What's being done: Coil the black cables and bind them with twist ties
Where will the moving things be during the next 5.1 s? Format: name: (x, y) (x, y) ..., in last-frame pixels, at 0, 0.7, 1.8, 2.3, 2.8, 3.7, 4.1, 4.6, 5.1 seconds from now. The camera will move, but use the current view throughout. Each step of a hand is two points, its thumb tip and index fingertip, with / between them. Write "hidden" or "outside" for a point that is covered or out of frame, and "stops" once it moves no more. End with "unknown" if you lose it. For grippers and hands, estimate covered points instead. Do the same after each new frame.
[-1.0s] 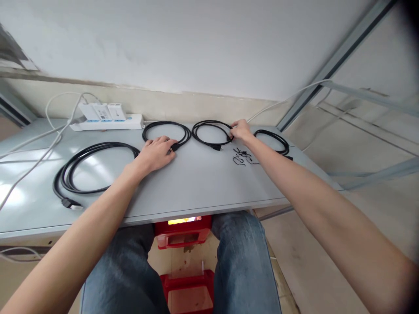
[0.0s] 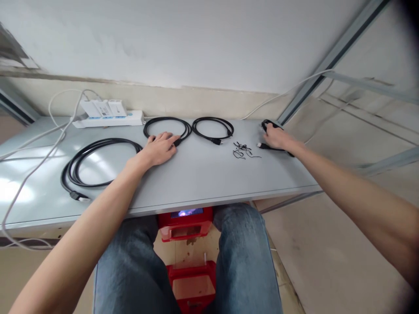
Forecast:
small coiled black cable: (275, 135) (284, 86) (166, 117) (157, 110) (160, 113) (162, 115) (163, 117) (173, 115) (179, 121)
left hand: (173, 145)/(178, 137) (175, 143)/(177, 133) (155, 130)/(151, 118) (149, 124)/(142, 113) (150, 125)/(144, 115) (149, 124)/(144, 115) (150, 126)/(146, 117) (157, 120)/(147, 132) (176, 130)/(169, 128)
right hand: (264, 135)/(266, 131) (287, 90)/(286, 87) (182, 119)/(183, 98) (170, 114)/(181, 121) (177, 120)/(181, 123) (171, 120)/(182, 125) (171, 116)/(179, 120) (186, 105)/(190, 113) (177, 107)/(183, 114)

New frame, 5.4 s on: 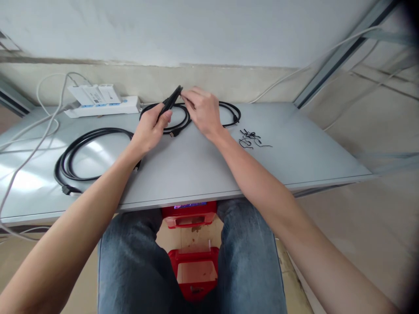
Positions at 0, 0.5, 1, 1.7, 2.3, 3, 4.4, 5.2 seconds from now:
small coiled black cable: (170, 102) (171, 103) (171, 104) (171, 103) (172, 103) (173, 103) (176, 104) (178, 106)
left hand: (168, 112)/(158, 113) (172, 112)/(160, 111) (174, 113)/(162, 120) (174, 111)/(163, 123) (175, 111)/(163, 123) (178, 113)/(166, 124) (182, 117)/(167, 128) (183, 119)/(166, 128)
right hand: (179, 95)/(179, 104) (179, 93)/(183, 101) (176, 96)/(185, 101) (178, 87)/(187, 101) (184, 99)/(184, 103) (178, 88)/(186, 98) (178, 88)/(187, 103) (177, 103)/(194, 103)

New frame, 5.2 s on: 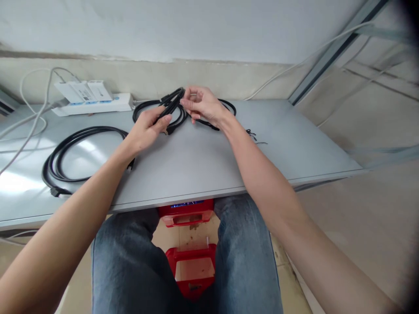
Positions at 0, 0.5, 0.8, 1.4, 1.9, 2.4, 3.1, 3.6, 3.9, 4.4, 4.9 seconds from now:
small coiled black cable: (171, 103) (163, 101) (164, 98) (165, 98) (169, 103) (165, 99) (166, 100) (163, 98) (164, 97) (166, 100) (167, 100)
left hand: (177, 116)/(160, 126) (170, 109)/(157, 121) (168, 108)/(156, 120) (169, 108)/(156, 121) (174, 113)/(159, 124) (170, 109)/(156, 121) (170, 109)/(158, 121) (170, 108)/(156, 120) (168, 109)/(157, 119) (172, 111)/(159, 123) (174, 110)/(158, 122)
right hand: (170, 100)/(188, 100) (180, 93)/(177, 102) (180, 91)/(176, 97) (167, 85)/(177, 99) (173, 91)/(184, 97) (173, 93)/(182, 100) (162, 84)/(183, 95) (179, 94)/(180, 102) (167, 81)/(173, 103) (170, 89)/(179, 98) (178, 95)/(180, 105)

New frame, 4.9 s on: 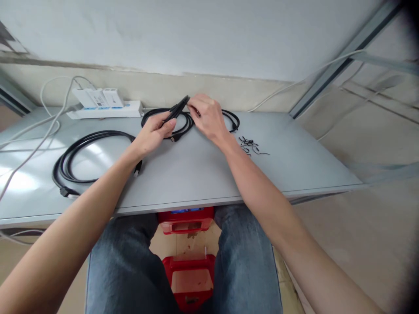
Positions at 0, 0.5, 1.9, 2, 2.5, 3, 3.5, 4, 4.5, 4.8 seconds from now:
right hand: (186, 105)/(187, 114) (182, 100)/(191, 110) (178, 106)/(190, 109) (178, 100)/(190, 109) (181, 105)/(188, 112) (183, 106)/(188, 113) (183, 104)/(188, 109) (174, 95)/(186, 106) (181, 104)/(183, 111) (186, 103)/(190, 109)

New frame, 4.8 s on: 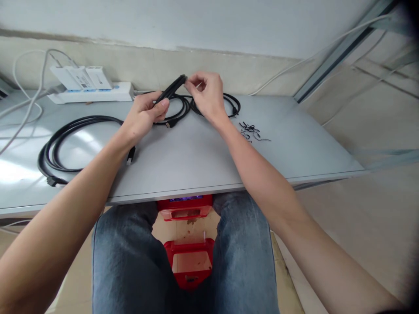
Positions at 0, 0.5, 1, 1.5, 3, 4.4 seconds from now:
small coiled black cable: (170, 90) (165, 85) (168, 87) (169, 91) (163, 67) (276, 113)
black twist tie: (187, 80) (187, 97) (194, 70) (238, 104) hidden hidden
left hand: (175, 99)/(159, 114) (166, 88)/(154, 107) (171, 95)/(160, 110) (175, 100)/(160, 112) (176, 108)/(174, 114) (141, 100)/(149, 79)
right hand: (182, 83)/(185, 89) (187, 97)/(191, 100) (189, 76)/(200, 84) (239, 106)/(243, 114) (187, 37)/(186, 42) unknown

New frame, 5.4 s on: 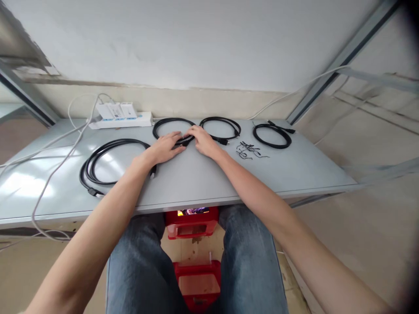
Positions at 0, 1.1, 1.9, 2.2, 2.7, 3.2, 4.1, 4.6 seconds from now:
coiled black cable: (175, 131) (174, 133) (174, 124) (179, 114) (191, 124) (182, 131) (177, 137) (177, 137)
left hand: (185, 148)/(184, 138) (183, 147)/(184, 143) (173, 135)/(171, 141) (173, 132)/(168, 136) (181, 135)/(176, 142) (173, 140)/(171, 140) (192, 149)/(186, 153) (192, 149)/(185, 153)
right hand: (197, 142)/(182, 139) (189, 141)/(183, 141) (176, 131)/(178, 113) (187, 121)/(206, 94) (202, 108)/(200, 115) (194, 130)/(192, 130) (255, 150)/(255, 145) (252, 147)/(256, 150)

